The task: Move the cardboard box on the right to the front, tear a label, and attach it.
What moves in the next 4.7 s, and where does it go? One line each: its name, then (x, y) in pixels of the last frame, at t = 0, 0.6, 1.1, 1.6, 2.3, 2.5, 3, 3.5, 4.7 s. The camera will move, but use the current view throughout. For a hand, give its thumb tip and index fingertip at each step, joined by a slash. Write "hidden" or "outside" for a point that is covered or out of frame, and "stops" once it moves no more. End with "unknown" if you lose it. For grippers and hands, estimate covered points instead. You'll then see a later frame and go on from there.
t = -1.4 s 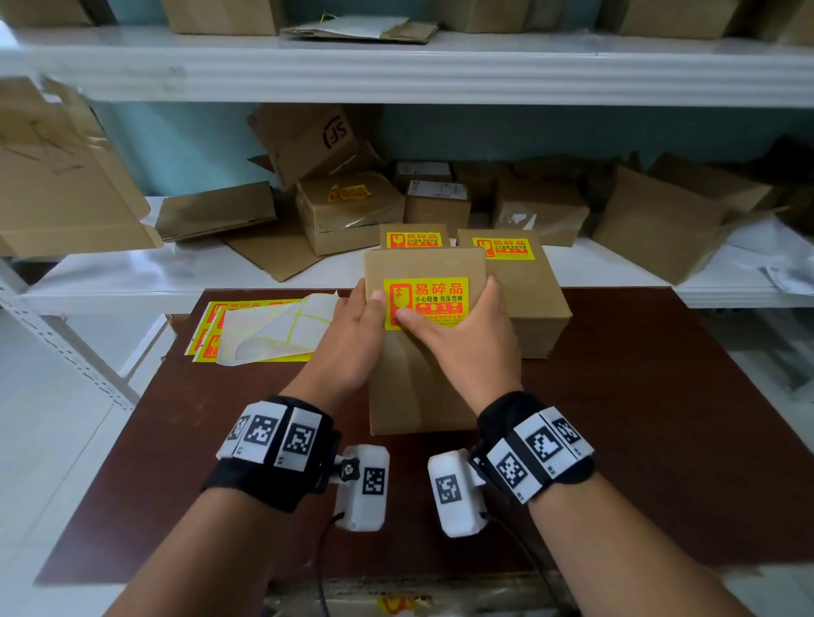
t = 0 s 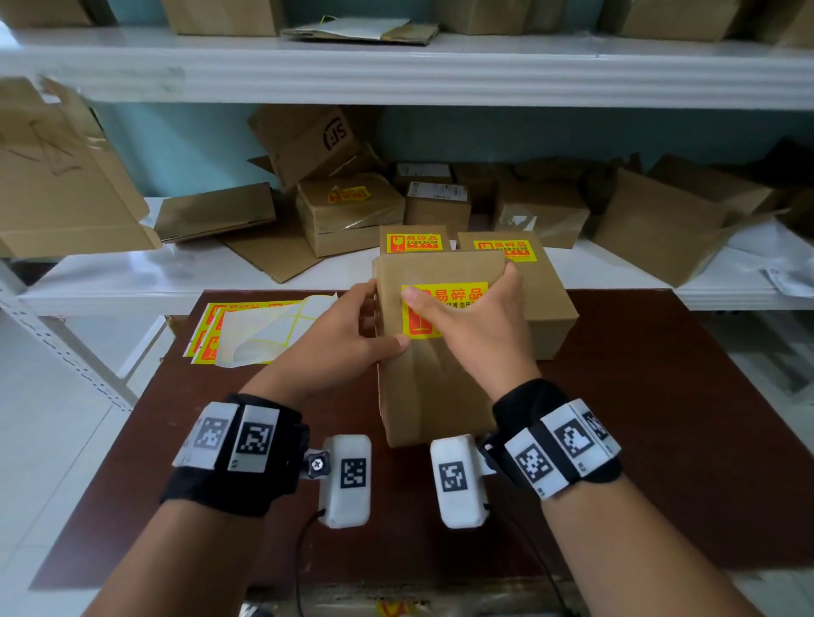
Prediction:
cardboard box with yellow fragile label: (445, 347) (438, 351) (435, 351) (432, 351) (439, 350) (437, 350) (432, 349) stops
left hand: (402, 338)/(397, 289) (398, 345)/(389, 296) (395, 340)/(391, 296) (389, 339)/(391, 298) (395, 340)/(395, 298) (394, 337)/(399, 299) (391, 335)/(399, 297) (388, 333)/(397, 298) (378, 276)/(386, 322)
right hand: (407, 286)/(496, 256) (445, 282)/(472, 282) (412, 302)/(475, 272) (466, 283)/(464, 271) (453, 284)/(468, 275) (466, 275)/(473, 268) (443, 298)/(464, 274) (444, 295)/(450, 281) (418, 290)/(476, 289)

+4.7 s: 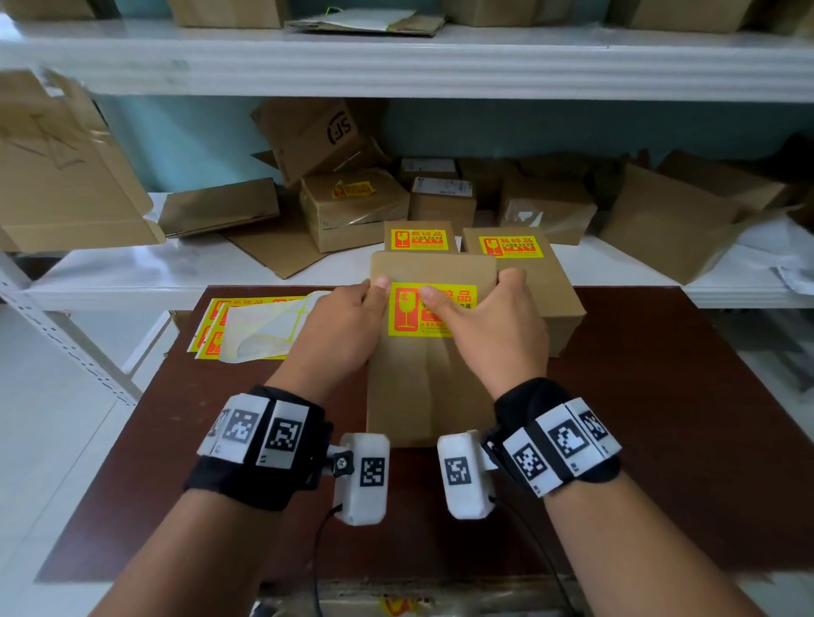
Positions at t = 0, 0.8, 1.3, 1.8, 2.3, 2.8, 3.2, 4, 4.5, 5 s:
cardboard box with yellow fragile label: (434, 349) (426, 344) (423, 345) (453, 344) (451, 343) (422, 340) (419, 338) (480, 272) (694, 248) (667, 290)
left hand: (383, 271)/(390, 318) (414, 318)/(389, 306) (391, 313)/(397, 303) (412, 346)/(410, 292) (409, 346)/(403, 289) (421, 310)/(380, 289) (388, 307)/(389, 291) (425, 244)/(414, 234) (654, 222)/(633, 208) (640, 262)/(619, 275)
right hand: (424, 286)/(482, 285) (431, 289)/(448, 289) (456, 314)/(455, 274) (422, 276)/(495, 267) (456, 274)/(492, 275) (453, 285)/(470, 260) (452, 303)/(467, 255) (513, 294)/(537, 248) (746, 265)/(742, 245) (705, 274)/(699, 284)

